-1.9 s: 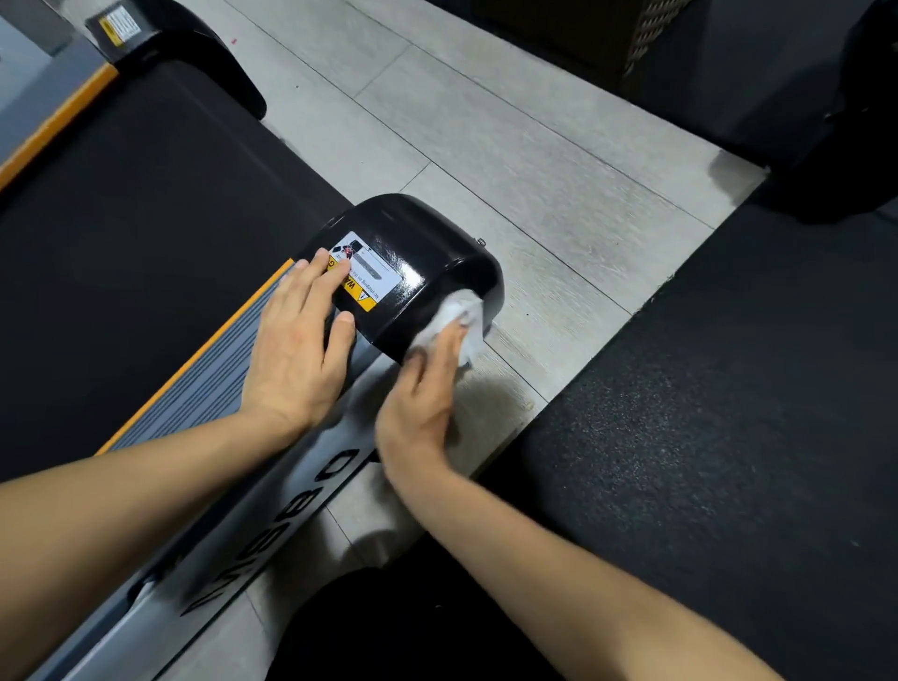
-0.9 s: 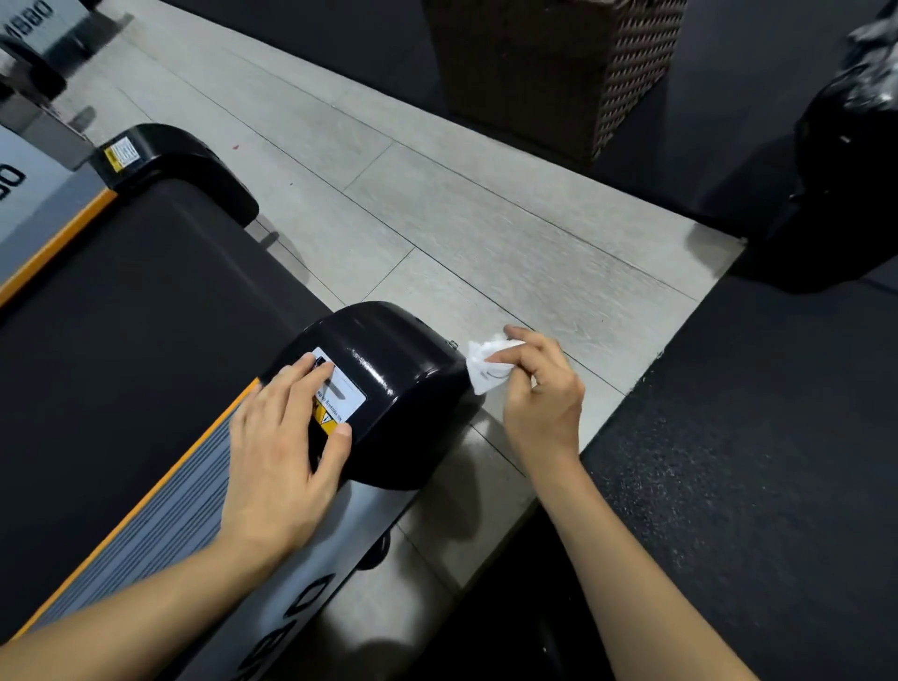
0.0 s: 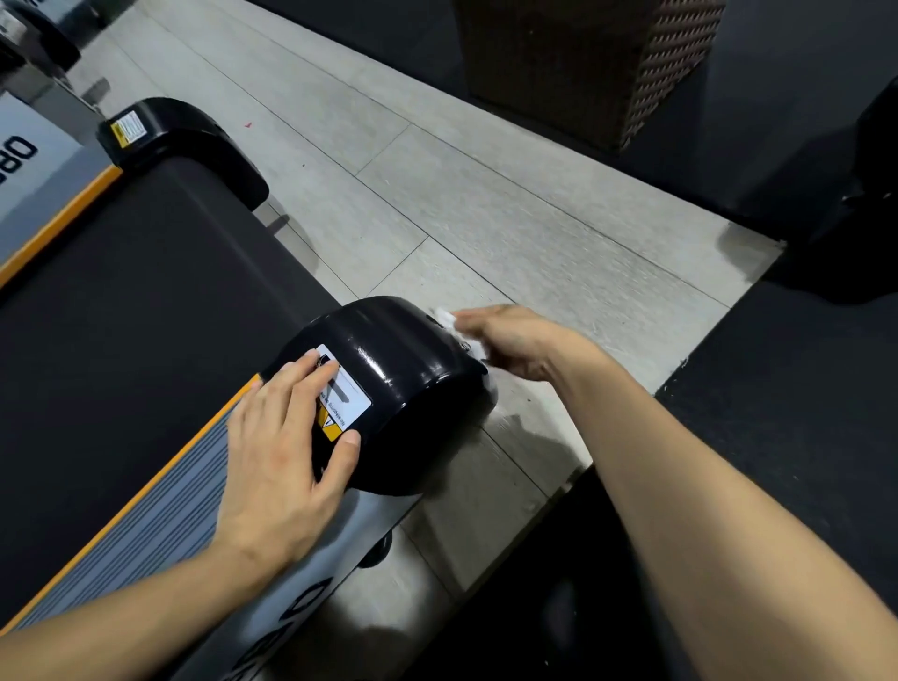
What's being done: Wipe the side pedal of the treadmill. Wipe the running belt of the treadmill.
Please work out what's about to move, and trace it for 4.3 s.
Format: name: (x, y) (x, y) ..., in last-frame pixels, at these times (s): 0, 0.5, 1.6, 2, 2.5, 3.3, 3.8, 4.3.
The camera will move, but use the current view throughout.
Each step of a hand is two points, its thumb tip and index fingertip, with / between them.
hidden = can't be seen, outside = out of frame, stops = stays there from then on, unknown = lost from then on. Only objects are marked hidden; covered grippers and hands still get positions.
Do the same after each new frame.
white cleaning wipe: (457, 331) (398, 297) (480, 359) (484, 422) (462, 442) hidden hidden hidden
left hand: (350, 426)/(338, 364) (352, 423)/(336, 367) (348, 425)/(333, 370) (348, 423)/(333, 369) (331, 425)/(328, 378) unknown
right hand: (458, 334)/(450, 334) (426, 306)/(407, 295) (471, 407)/(477, 360) (478, 419)/(462, 444) (491, 467)/(472, 445) unknown

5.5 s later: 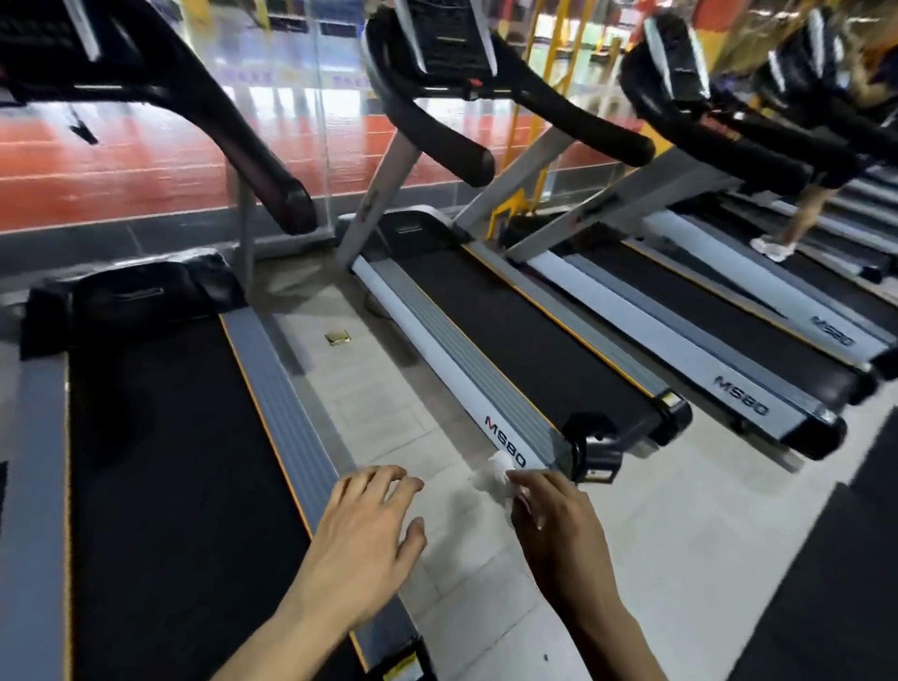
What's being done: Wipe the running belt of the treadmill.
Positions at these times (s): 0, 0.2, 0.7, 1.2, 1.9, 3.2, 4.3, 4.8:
white cleaning wipe: (497, 475) (490, 412) (470, 328) (384, 318) (336, 372) (294, 395) (247, 335) (243, 332)
left hand: (416, 522)/(419, 494) (437, 449)/(432, 431) (468, 372)/(453, 367) (396, 361)/(377, 364) (364, 395)/(348, 410) (307, 412)/(297, 421) (270, 351)/(254, 354) (269, 345)/(253, 348)
right hand: (518, 509)/(508, 480) (510, 433)/(498, 413) (489, 336)/(477, 325) (402, 315)/(387, 313) (346, 361)/(334, 367) (299, 388)/(291, 391) (251, 326)/(241, 327) (250, 333)/(241, 335)

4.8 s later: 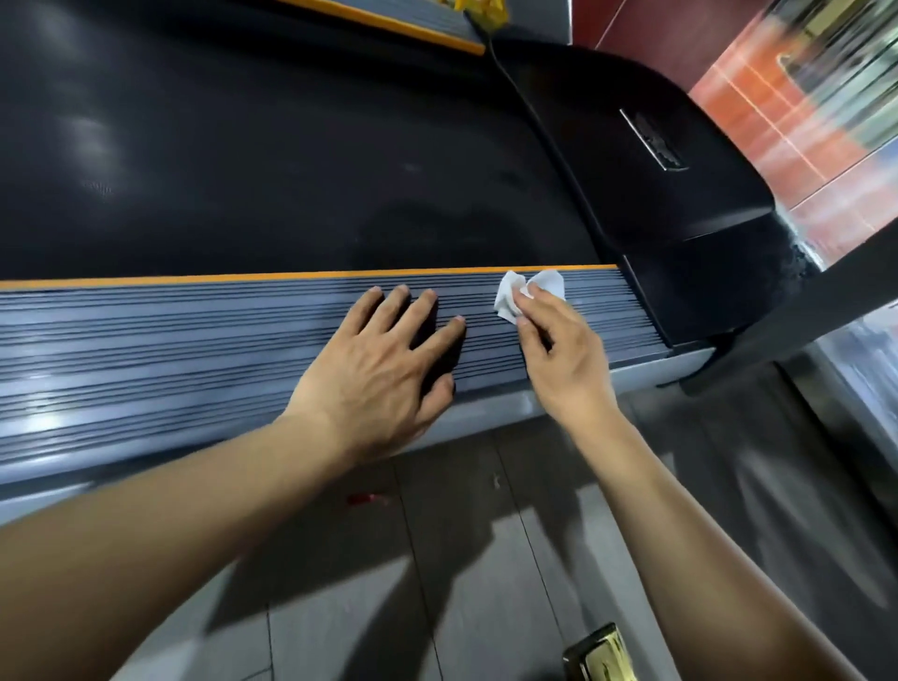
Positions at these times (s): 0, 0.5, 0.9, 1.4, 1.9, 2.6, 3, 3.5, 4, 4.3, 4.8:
white cleaning wipe: (526, 291) (546, 265) (598, 259) (618, 289) (615, 318) (448, 346) (519, 281) (511, 280) (515, 322) (309, 366) (244, 400)
left hand: (446, 375)/(443, 322) (453, 375)/(448, 321) (452, 372)/(449, 315) (452, 374)/(448, 316) (449, 376)/(448, 319) (422, 382)/(406, 315) (232, 429)/(248, 345) (229, 425)/(244, 339) (230, 425)/(245, 334) (229, 426)/(242, 336) (168, 440)/(156, 336)
right hand: (525, 319)/(513, 289) (557, 297)/(535, 276) (603, 280)/(579, 261) (623, 309)/(602, 290) (614, 353)/(601, 318) (459, 400)/(426, 353) (512, 326)/(485, 294) (509, 319)/(488, 274) (514, 360)/(505, 321) (328, 427)/(293, 377) (256, 470)/(218, 413)

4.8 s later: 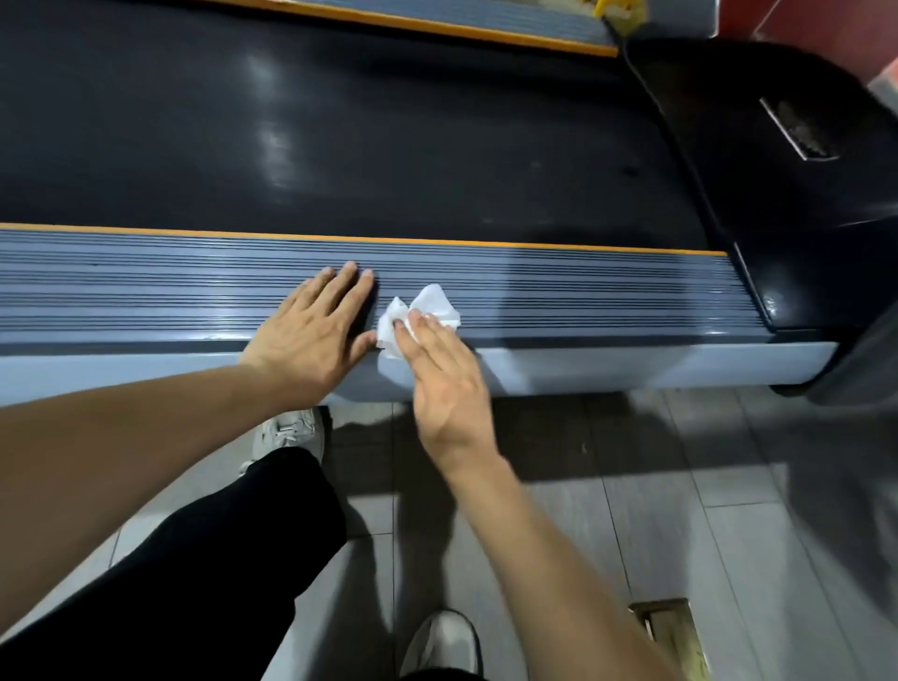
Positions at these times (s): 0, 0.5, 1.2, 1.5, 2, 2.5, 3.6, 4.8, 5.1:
white cleaning wipe: (417, 315) (334, 247) (323, 285) (479, 292) (450, 316) (386, 251) (286, 288) outside (195, 251)
left hand: (377, 329)/(368, 274) (265, 367)/(265, 291) (270, 383)/(265, 293) (272, 383)/(270, 292) (267, 381)/(270, 294) (75, 363)/(91, 294) outside outside outside
right hand: (420, 358)/(401, 322) (345, 284)/(321, 249) (297, 337)/(300, 296) (457, 322)/(467, 301) (455, 360)/(442, 326) (340, 262)/(374, 242) (256, 319)/(280, 304) outside (137, 266)/(204, 258)

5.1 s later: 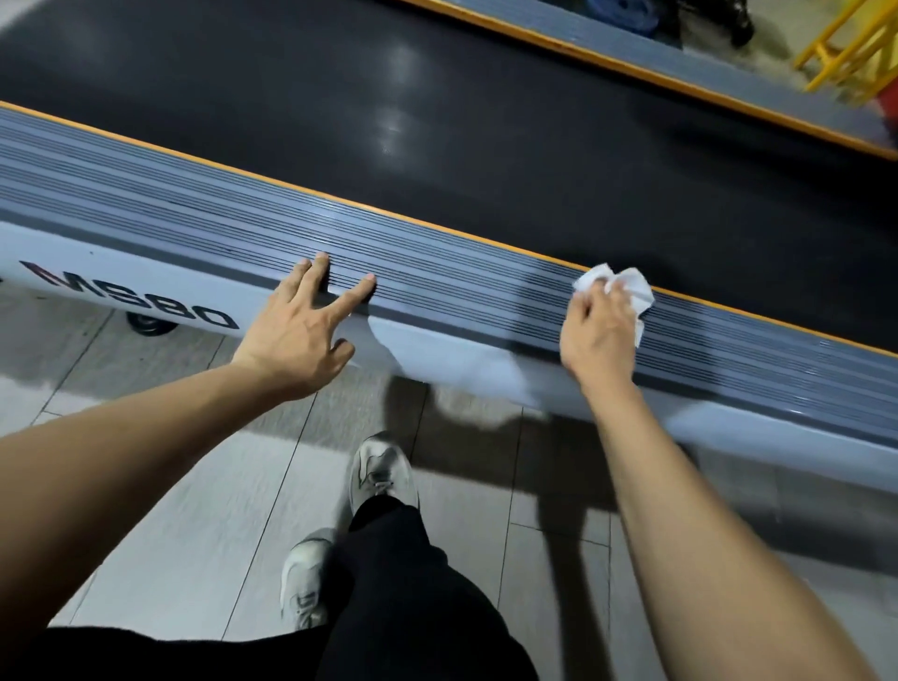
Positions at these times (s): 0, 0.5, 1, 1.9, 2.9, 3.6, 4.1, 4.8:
white cleaning wipe: (616, 292) (560, 262) (386, 218) (431, 291) (279, 198) (279, 184) (264, 231) (231, 229)
left hand: (355, 334)/(370, 264) (347, 338)/(366, 263) (288, 335)/(293, 258) (207, 316)/(215, 233) (201, 297)/(220, 235) (66, 280)/(58, 196) (37, 272)/(62, 195) (18, 266)/(26, 188)
right hand: (583, 296)/(595, 292) (535, 278)/(539, 271) (369, 244)/(371, 227) (420, 340)/(415, 308) (267, 227)/(261, 207) (264, 212)/(258, 187) (241, 259)/(237, 236) (203, 265)/(217, 235)

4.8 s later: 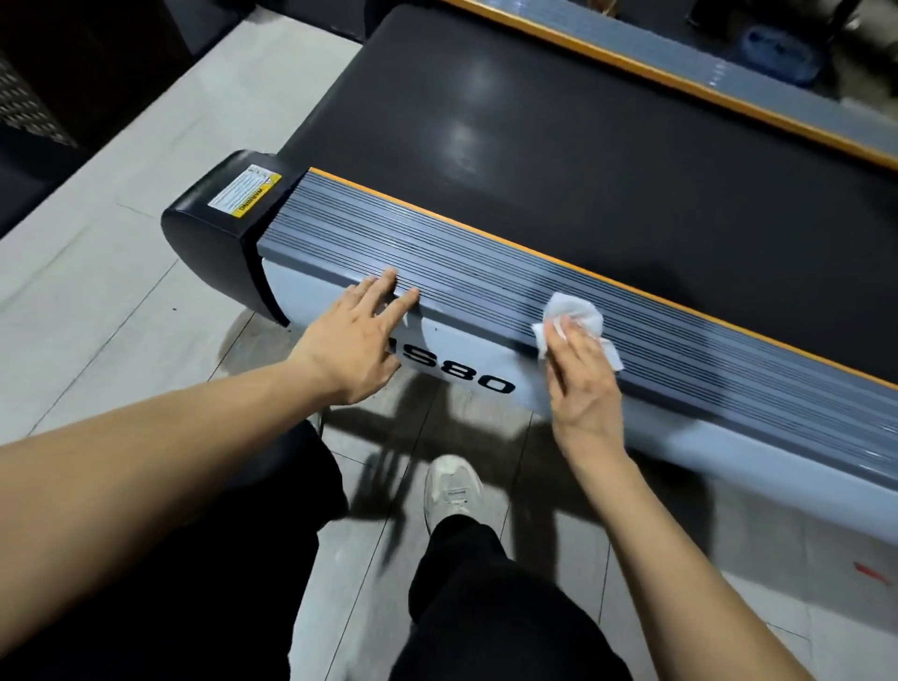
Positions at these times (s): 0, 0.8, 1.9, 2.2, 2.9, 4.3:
white cleaning wipe: (575, 327) (512, 247) (290, 225) (305, 204) (378, 232) (264, 150)
left hand: (399, 347)/(411, 279) (336, 346)/(327, 270) (275, 325)/(281, 284) (223, 274)/(208, 205) (239, 279)/(226, 208) (193, 193)/(204, 201)
right hand: (546, 358)/(550, 327) (493, 263)/(494, 239) (295, 256)/(270, 234) (305, 232)/(287, 208) (372, 264)/(354, 233) (283, 171)/(271, 158)

